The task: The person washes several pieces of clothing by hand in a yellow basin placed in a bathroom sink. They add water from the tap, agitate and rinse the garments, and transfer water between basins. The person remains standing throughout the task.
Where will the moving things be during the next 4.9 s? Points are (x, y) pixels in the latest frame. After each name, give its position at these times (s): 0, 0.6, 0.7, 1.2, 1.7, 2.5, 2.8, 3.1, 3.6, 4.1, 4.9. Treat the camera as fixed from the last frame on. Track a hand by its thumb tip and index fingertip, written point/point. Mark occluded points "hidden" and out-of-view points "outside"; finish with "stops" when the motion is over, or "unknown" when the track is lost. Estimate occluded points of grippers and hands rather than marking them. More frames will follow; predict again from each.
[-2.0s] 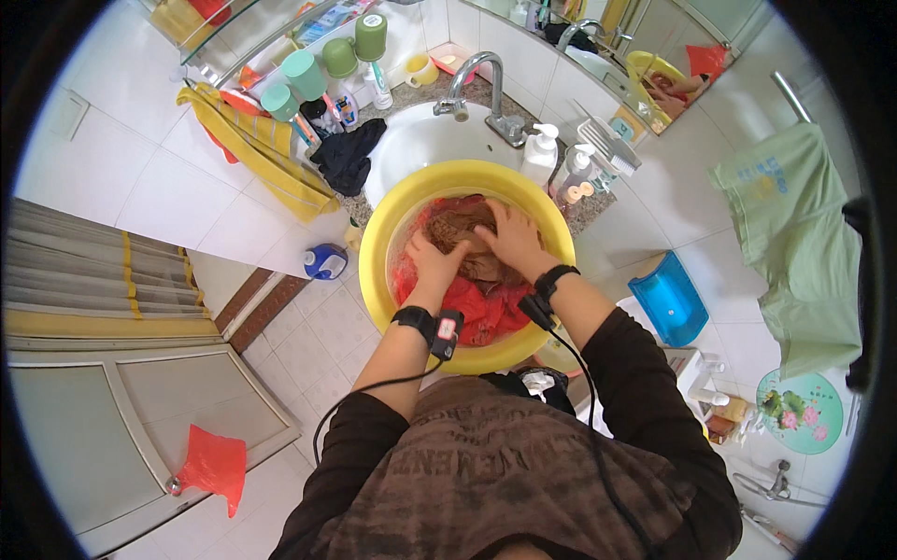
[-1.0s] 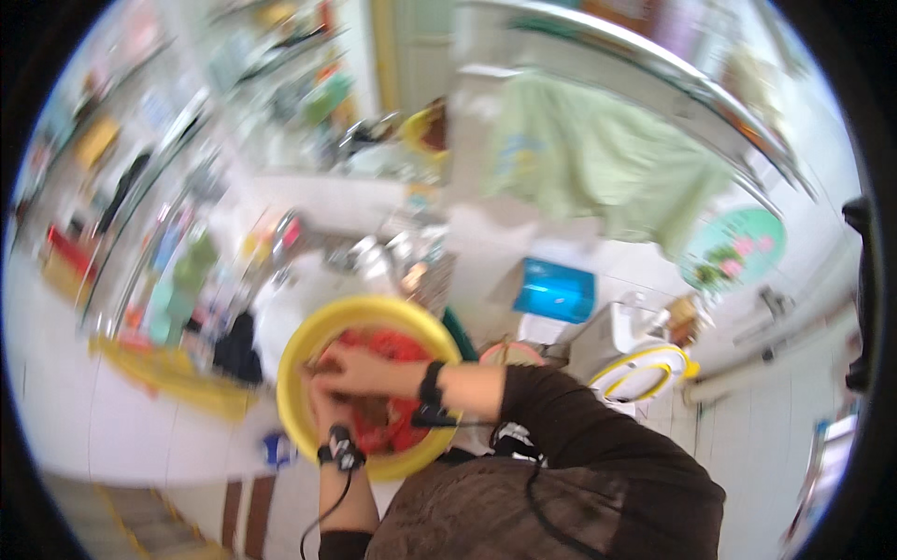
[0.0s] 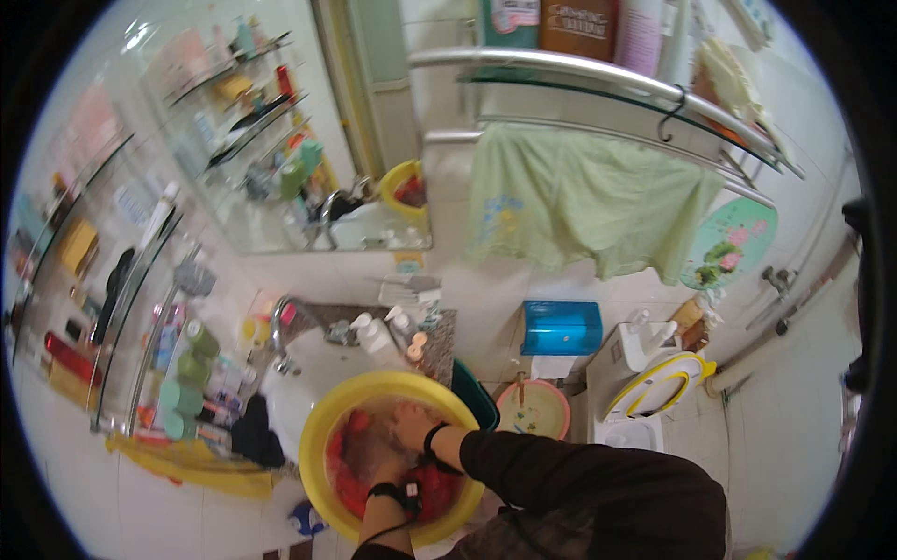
brown garment: (376, 448) (405, 463) (391, 448) (392, 449) (389, 439) (390, 442) (383, 452) (383, 452) (375, 441) (356, 430) (340, 424)
left hand: (412, 445)/(392, 424) (342, 428)/(364, 427) (345, 425)/(355, 419) (420, 459)/(367, 443) (378, 438)/(357, 444) (339, 418)/(360, 410) (328, 439)/(332, 421) (327, 429)/(350, 418) (327, 408)/(346, 401) (334, 415)/(328, 403) (309, 417)/(318, 398)
right hand: (394, 430)/(388, 417) (371, 458)/(361, 442) (375, 445)/(368, 431) (402, 442)/(384, 417) (386, 437)/(383, 417) (379, 423)/(368, 419) (369, 429)/(355, 423) (357, 426)/(346, 410) (344, 402)/(345, 406) (341, 398)/(338, 388) (351, 403)/(346, 416)

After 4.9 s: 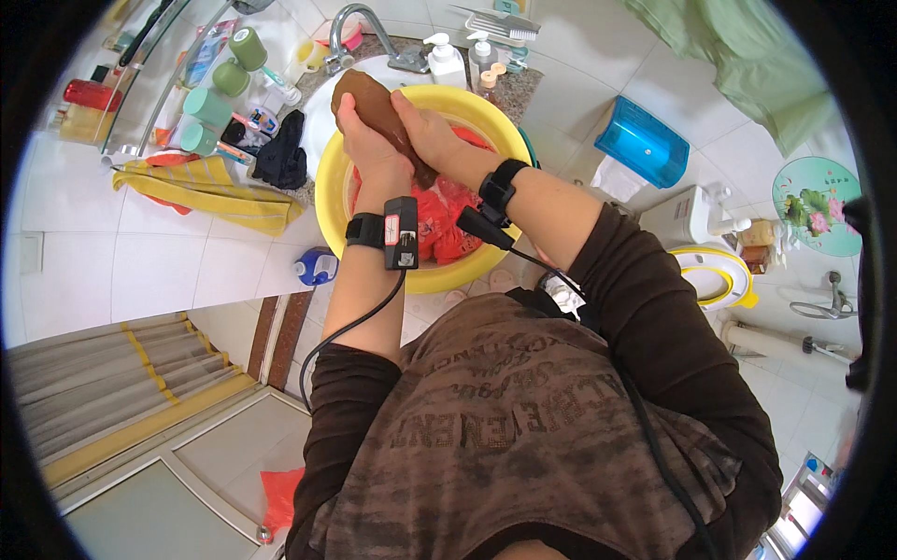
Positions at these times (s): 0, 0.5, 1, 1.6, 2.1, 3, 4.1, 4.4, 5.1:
brown garment: (378, 119) (411, 97) (387, 121) (318, 289) (365, 252) hidden hidden hidden hidden
red patterned garment with purple trim: (428, 213) (428, 213) (428, 213) (395, 197) (399, 192) (376, 168) (411, 181) (405, 175) (368, 152)
left hand: (345, 98)/(364, 89) (398, 82)/(388, 74) (338, 102)/(353, 95) (283, 286)/(297, 279) (350, 249)/(349, 265) (410, 226)/(403, 215) (448, 217)/(421, 176) (444, 205)/(417, 176) (307, 134)/(322, 128)
right hand: (400, 95)/(388, 119) (424, 106)/(397, 110) (411, 116)/(393, 124) (420, 233)/(397, 208) (439, 176)/(431, 170) (378, 110)/(383, 89) (459, 171)/(440, 165) (450, 156)/(432, 158) (427, 84)/(401, 79)

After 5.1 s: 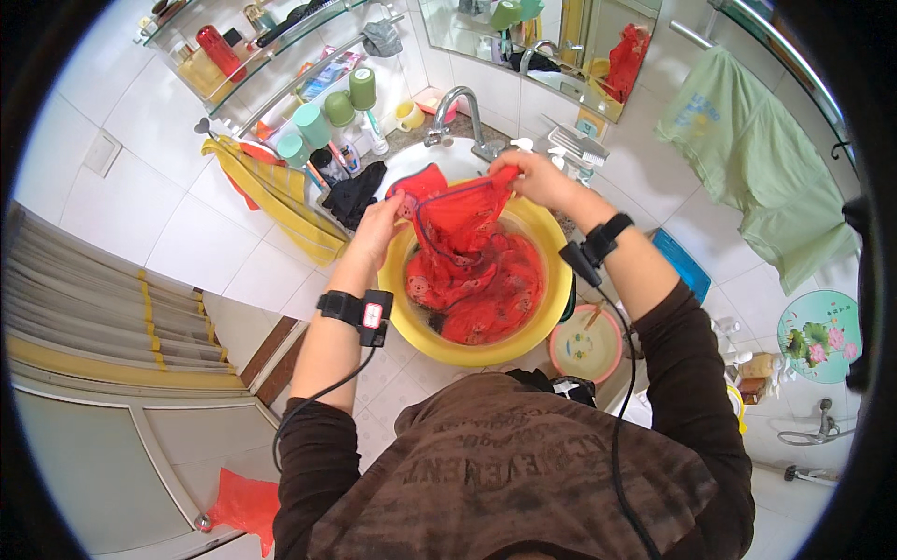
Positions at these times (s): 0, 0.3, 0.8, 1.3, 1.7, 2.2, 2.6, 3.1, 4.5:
red patterned garment with purple trim: (454, 231) (450, 263) (455, 252) (453, 242) (453, 172) (468, 234) (471, 261) (481, 267) (462, 262)
left hand: (399, 192)/(412, 192) (403, 235)/(410, 233) (468, 203)/(466, 206) (444, 230)/(437, 217) (467, 260)/(426, 233) (431, 210)/(437, 210) (483, 262)/(480, 233) (474, 295)/(467, 272) (469, 299)/(471, 283)
right hand: (509, 186)/(490, 175) (513, 238)/(493, 235) (456, 212)/(439, 186) (437, 191)/(440, 179) (406, 38)/(408, 51) (501, 145)/(495, 152) (499, 268)/(482, 230) (505, 275)/(497, 270) (494, 257)/(484, 224)

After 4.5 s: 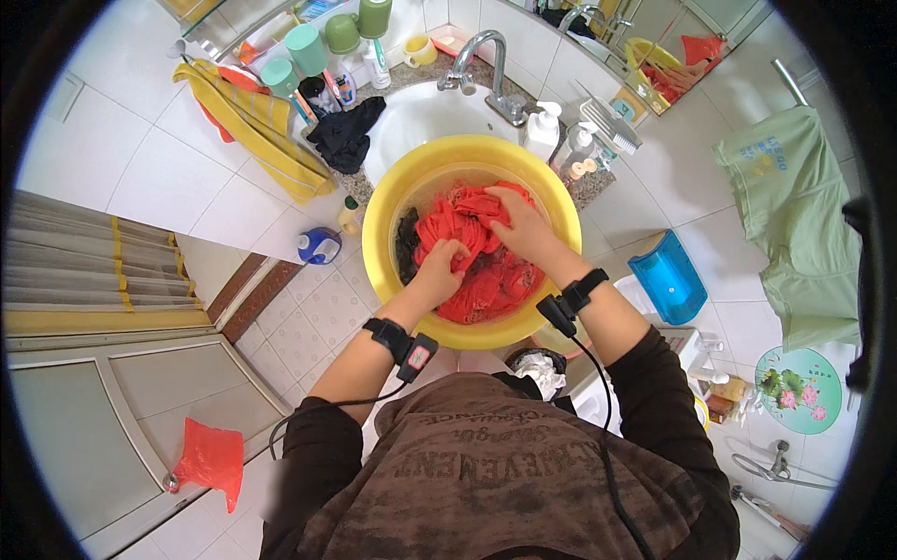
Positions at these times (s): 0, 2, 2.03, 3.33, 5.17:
red patterned garment with purple trim: (460, 227) (510, 202) (510, 201) (448, 231) hidden
left hand: (462, 269)/(466, 252) (449, 204)/(450, 186) (438, 196)/(440, 179) (429, 220)/(432, 201) unknown
right hand: (497, 227)/(492, 189) (580, 155)/(569, 153) (580, 161)/(570, 159) (467, 213)/(463, 199) unknown

